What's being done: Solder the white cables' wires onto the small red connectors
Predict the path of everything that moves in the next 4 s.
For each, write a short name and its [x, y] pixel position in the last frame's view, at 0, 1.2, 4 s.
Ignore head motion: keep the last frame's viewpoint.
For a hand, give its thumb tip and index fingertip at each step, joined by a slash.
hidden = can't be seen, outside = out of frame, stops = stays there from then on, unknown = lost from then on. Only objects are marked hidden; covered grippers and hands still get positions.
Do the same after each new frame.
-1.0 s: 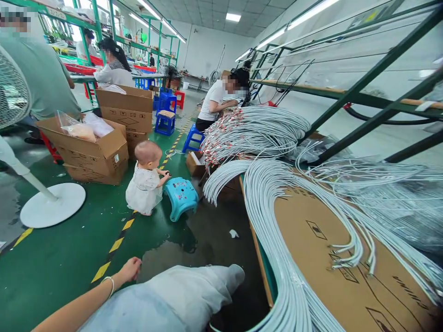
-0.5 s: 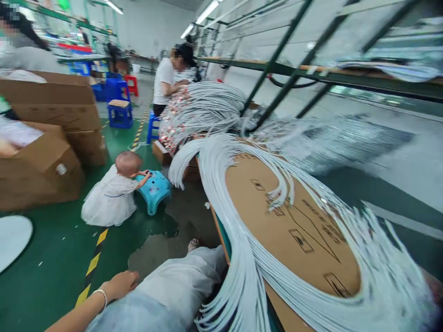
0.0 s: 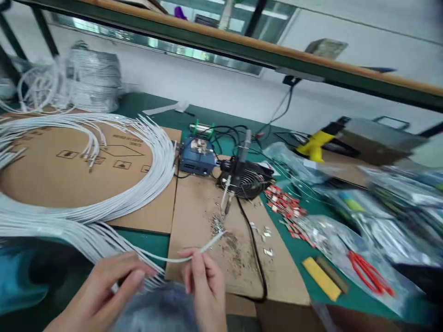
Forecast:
white cable: [173, 260] [224, 262] [221, 254]
right hand: [196, 249]/[177, 257] [227, 260]/[231, 272] unknown

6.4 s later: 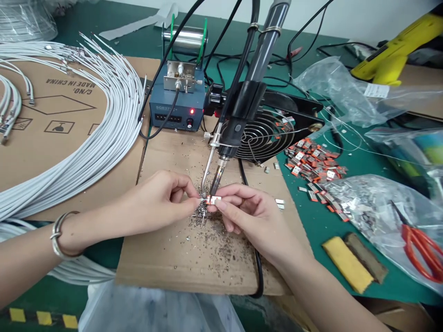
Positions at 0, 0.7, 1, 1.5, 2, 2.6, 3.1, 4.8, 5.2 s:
white cable: [201, 200] [123, 215] [114, 221] [131, 221] [133, 223] [126, 226] [129, 222] hidden hidden
left hand: [199, 202]/[193, 210] [184, 171]/[175, 171] [184, 175]/[179, 171] [177, 192]/[172, 174] [205, 185]/[197, 187] [207, 188]/[197, 199] [204, 188]/[195, 196] [203, 202]/[193, 209] [206, 189]/[200, 192]
right hand: [212, 201]/[212, 198] [212, 207]/[207, 204] [268, 201]/[256, 182] [269, 95]/[241, 95] [207, 131]/[210, 142] [210, 121]/[206, 130] [192, 120]/[193, 122] [177, 134]/[192, 134] [210, 123]/[214, 133]

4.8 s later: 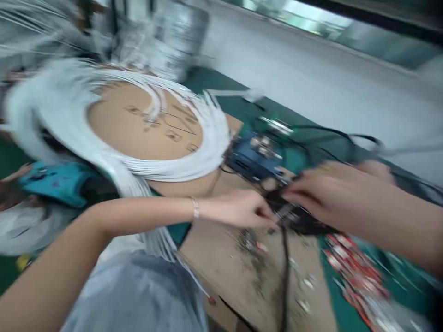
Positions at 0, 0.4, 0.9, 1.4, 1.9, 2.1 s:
left hand: [289, 236]/[272, 237] [288, 229]/[273, 229] stops
right hand: [277, 184]/[289, 190] [313, 192]/[312, 199] [314, 192]/[315, 202] [311, 195]/[317, 201] [305, 188]/[304, 190] [300, 185]/[299, 186]

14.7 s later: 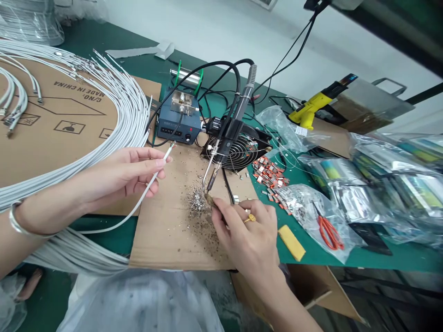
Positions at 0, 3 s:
white cable: [135, 209] [124, 216]
dark brown sponge: [211, 203] [213, 223]
left hand: [168, 164]/[166, 167] [155, 162]/[153, 165]
right hand: [217, 206]/[217, 202] [218, 221]/[222, 216]

